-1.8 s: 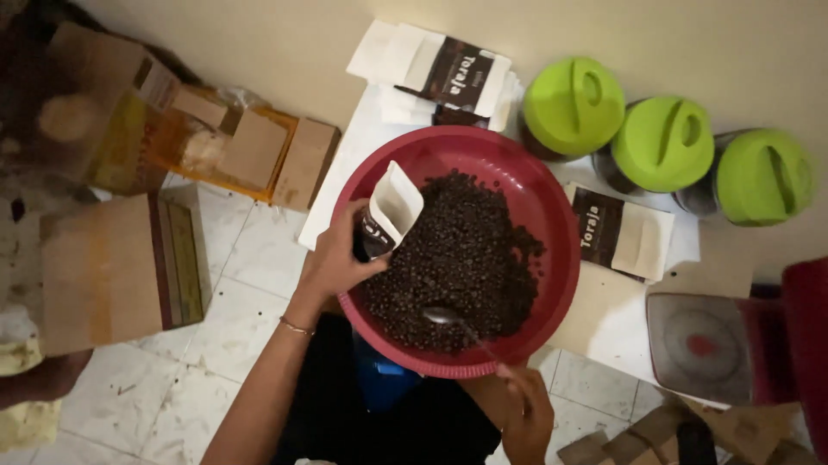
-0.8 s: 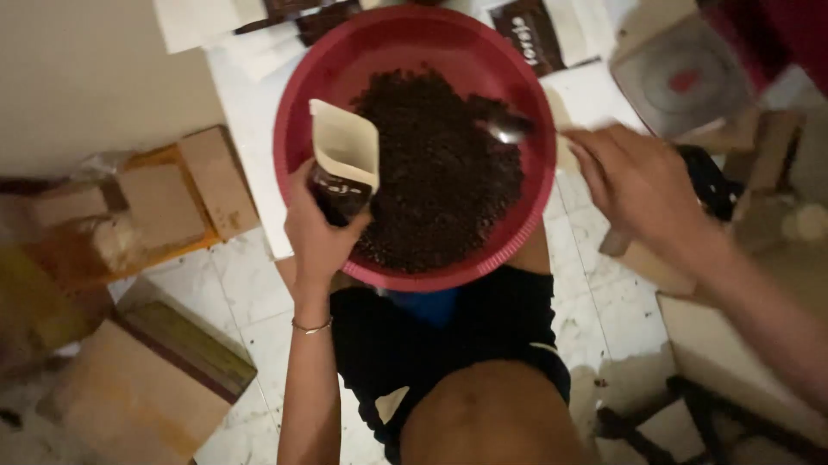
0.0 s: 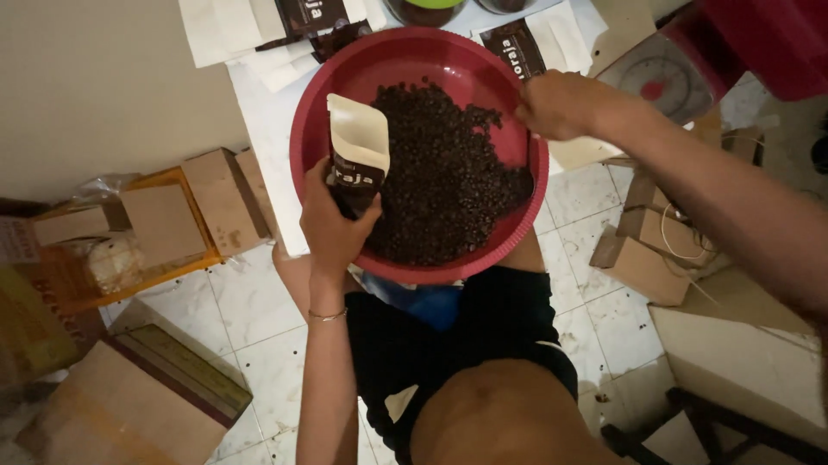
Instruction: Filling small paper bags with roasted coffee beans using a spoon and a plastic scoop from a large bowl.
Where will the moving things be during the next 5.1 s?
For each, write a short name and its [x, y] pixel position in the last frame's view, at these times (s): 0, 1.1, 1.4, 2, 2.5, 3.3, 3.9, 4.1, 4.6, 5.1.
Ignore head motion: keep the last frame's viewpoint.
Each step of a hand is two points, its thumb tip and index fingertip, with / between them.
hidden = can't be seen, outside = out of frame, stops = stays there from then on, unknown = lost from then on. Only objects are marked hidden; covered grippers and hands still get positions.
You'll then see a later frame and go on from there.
white and brown Toraja paper pouch: [357, 156] [359, 161] [362, 160] [375, 157] [375, 156] [373, 158] [367, 162] [362, 164] [373, 158] [362, 157]
long metal spoon: [528, 145] [544, 110] [543, 141] [482, 183] [470, 126] [533, 171] [474, 151] [529, 134] [524, 167] [479, 188]
right hand: [525, 114]/[546, 133] [573, 114]/[551, 114] [556, 132]/[550, 138] [502, 146]/[492, 160] [545, 150]/[509, 135] [550, 130]/[547, 146] [538, 169]/[507, 158] [585, 153]/[574, 147] [541, 136]/[550, 150] [494, 162]/[483, 170]

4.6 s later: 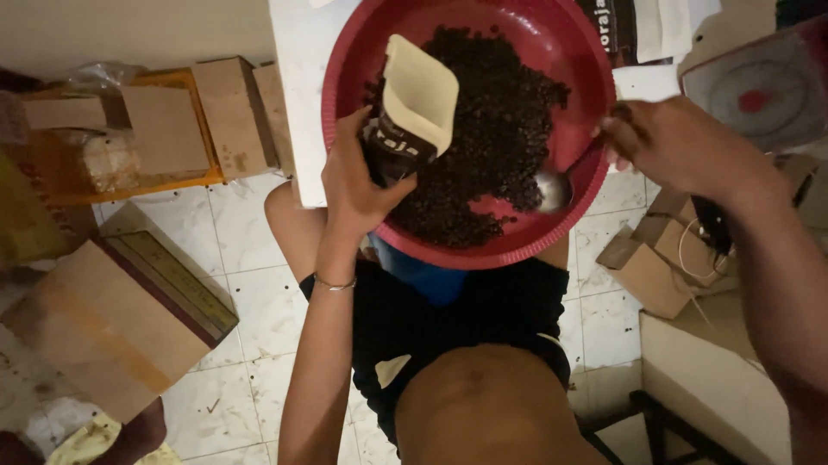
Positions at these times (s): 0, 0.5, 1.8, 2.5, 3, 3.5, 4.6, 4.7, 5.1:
white and brown Toraja paper pouch: [410, 111] [397, 108] [397, 114] [306, 137] [336, 192] [290, 258] [317, 310] [322, 300] [344, 296]
long metal spoon: [582, 156] [520, 167] [595, 164] [516, 150] [638, 155] [555, 212] [646, 166] [647, 168] [562, 207]
left hand: [413, 176]/[369, 108] [414, 172]/[363, 100] [413, 174]/[367, 108] [396, 172]/[370, 151] [406, 205]/[372, 172] [383, 260]/[337, 231] [400, 300]/[354, 246] [399, 300]/[363, 259] [407, 315]/[388, 286]
right hand: [616, 124]/[619, 143] [545, 142]/[529, 147] [639, 136]/[628, 159] [550, 159]/[527, 148] [692, 180]/[678, 168] [601, 196]/[587, 204] [724, 183]/[703, 174] [727, 179]/[700, 173] [606, 182]/[595, 186]

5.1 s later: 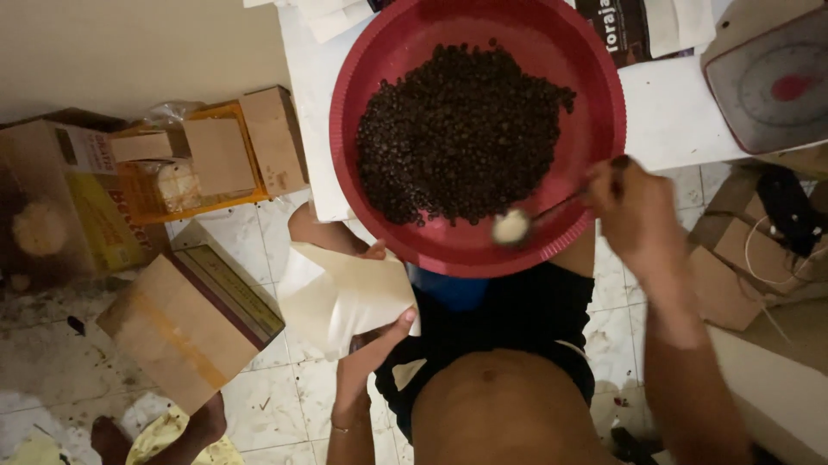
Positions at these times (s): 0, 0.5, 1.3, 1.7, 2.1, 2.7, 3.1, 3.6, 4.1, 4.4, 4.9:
white and brown Toraja paper pouch: [347, 297] [346, 305] [350, 273] [335, 288] [334, 281] [327, 302] [314, 304] [361, 307] [365, 295] [388, 282] [322, 326]
long metal spoon: [558, 205] [483, 157] [496, 221] [459, 163] [479, 132] [392, 124] [472, 92] [450, 44] [587, 56] [578, 84] [517, 34]
left hand: [405, 315]/[389, 287] [413, 320]/[379, 270] [422, 307]/[396, 277] [411, 298]/[387, 271] [397, 311]/[374, 274] [391, 322]/[361, 286] [380, 317]/[356, 295] [420, 329]/[385, 286] [423, 324]/[386, 282] [450, 319]/[420, 282] [387, 343]/[356, 323]
right hand: [601, 177]/[592, 182] [509, 153]/[498, 149] [523, 206]/[522, 216] [485, 152]/[470, 156] [510, 179]/[480, 163] [437, 180]/[410, 152] [522, 138]/[505, 102] [488, 74]/[465, 45] [616, 110]/[612, 80] [601, 129]/[599, 103] [540, 73]/[532, 45]

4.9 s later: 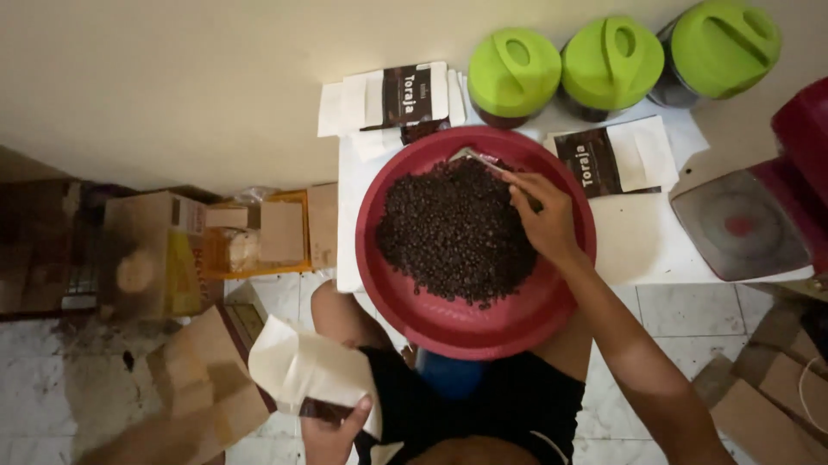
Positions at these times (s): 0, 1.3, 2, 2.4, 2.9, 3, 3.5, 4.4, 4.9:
white and brown Toraja paper pouch: [314, 376] [358, 324] [354, 334] [355, 333] [359, 303] [375, 276] [409, 245] [371, 346] [369, 305]
long metal spoon: [493, 167] [474, 144] [458, 138] [459, 142] [487, 135] [497, 136] [472, 209] [585, 227] [514, 240]
left hand: [367, 406]/[344, 381] [396, 367]/[371, 328] [393, 373]/[364, 333] [391, 373]/[360, 327] [388, 346]/[347, 299] [392, 323]/[348, 271] [424, 297]/[372, 245] [411, 378]/[401, 353] [383, 303]/[403, 293]
right hand: [511, 194]/[504, 175] [504, 142]/[496, 139] [484, 126]/[478, 129] [485, 125]/[481, 133] [530, 119]/[519, 129] [548, 121]/[536, 127] [567, 264]/[546, 230] [576, 278]/[590, 245] [523, 292]/[520, 254]

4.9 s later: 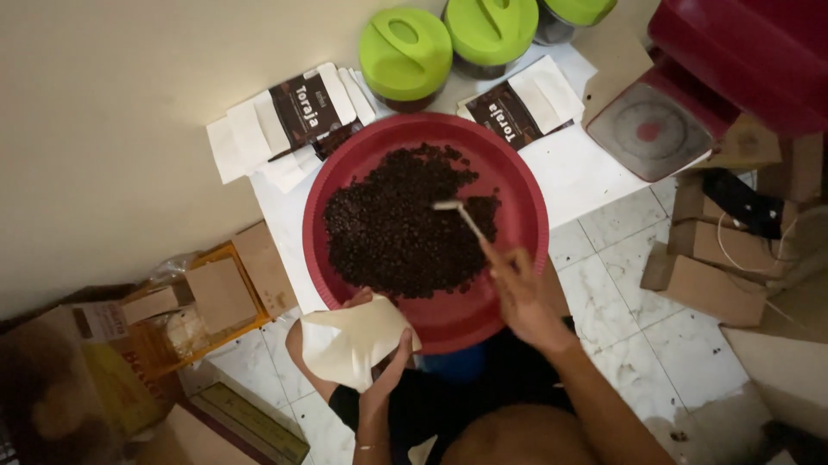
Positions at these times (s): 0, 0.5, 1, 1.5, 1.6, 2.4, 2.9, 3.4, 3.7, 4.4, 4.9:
white and brown Toraja paper pouch: [356, 342] [356, 327] [355, 320] [353, 330] [348, 322] [377, 306] [392, 292] [399, 269] [359, 307] [360, 309] [366, 321]
long metal spoon: [475, 229] [511, 243] [518, 200] [531, 207] [531, 206] [523, 248] [517, 243] [500, 263] [482, 284] [532, 243] [529, 247]
left hand: [369, 334]/[384, 315] [404, 324]/[366, 299] [402, 321]/[369, 308] [400, 329]/[373, 317] [400, 326]/[360, 312] [415, 319]/[349, 295] [419, 313]/[356, 283] [422, 301]/[360, 273] [413, 316]/[355, 295] [413, 306]/[360, 300] [420, 315]/[366, 297]
right hand: [501, 273]/[485, 240] [532, 284]/[523, 253] [534, 238]/[528, 209] [560, 239]/[546, 213] [562, 245]/[547, 222] [549, 268]/[544, 252] [523, 230]/[551, 231] [513, 229]/[522, 233] [516, 287]/[496, 273] [563, 276]/[554, 252] [559, 286]/[550, 265]

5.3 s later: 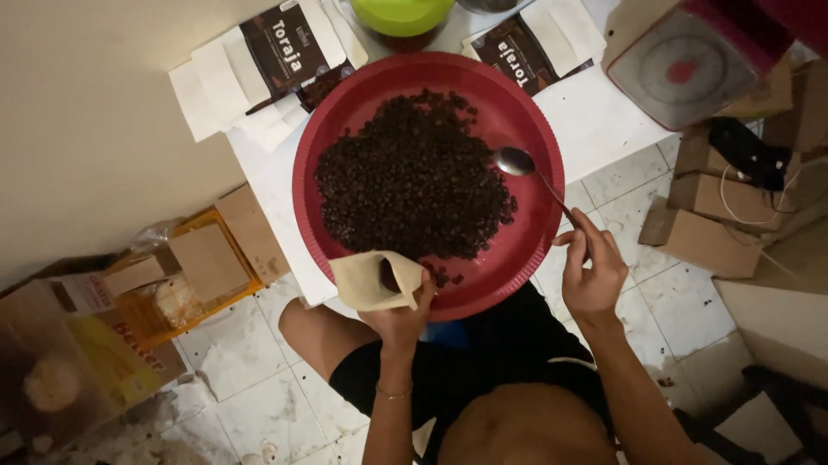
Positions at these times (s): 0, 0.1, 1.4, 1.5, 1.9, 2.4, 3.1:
white and brown Toraja paper pouch: [378, 282] [380, 278] [376, 285] [375, 284] [376, 286] [381, 276] [412, 242]
long metal spoon: [547, 189] [546, 186] [564, 185] [563, 184] [557, 184] [568, 177] [483, 233]
left hand: [431, 273]/[381, 263] [431, 274]/[380, 261] [425, 278]/[392, 269] [425, 278]/[392, 270] [428, 278]/[394, 268] [426, 273]/[381, 264] [443, 268]/[371, 244]
right hand: [580, 230]/[574, 209] [581, 227]/[573, 208] [604, 209]/[587, 201] [603, 207]/[586, 198] [596, 206]/[583, 196] [615, 198]/[597, 189] [561, 262]/[542, 248]

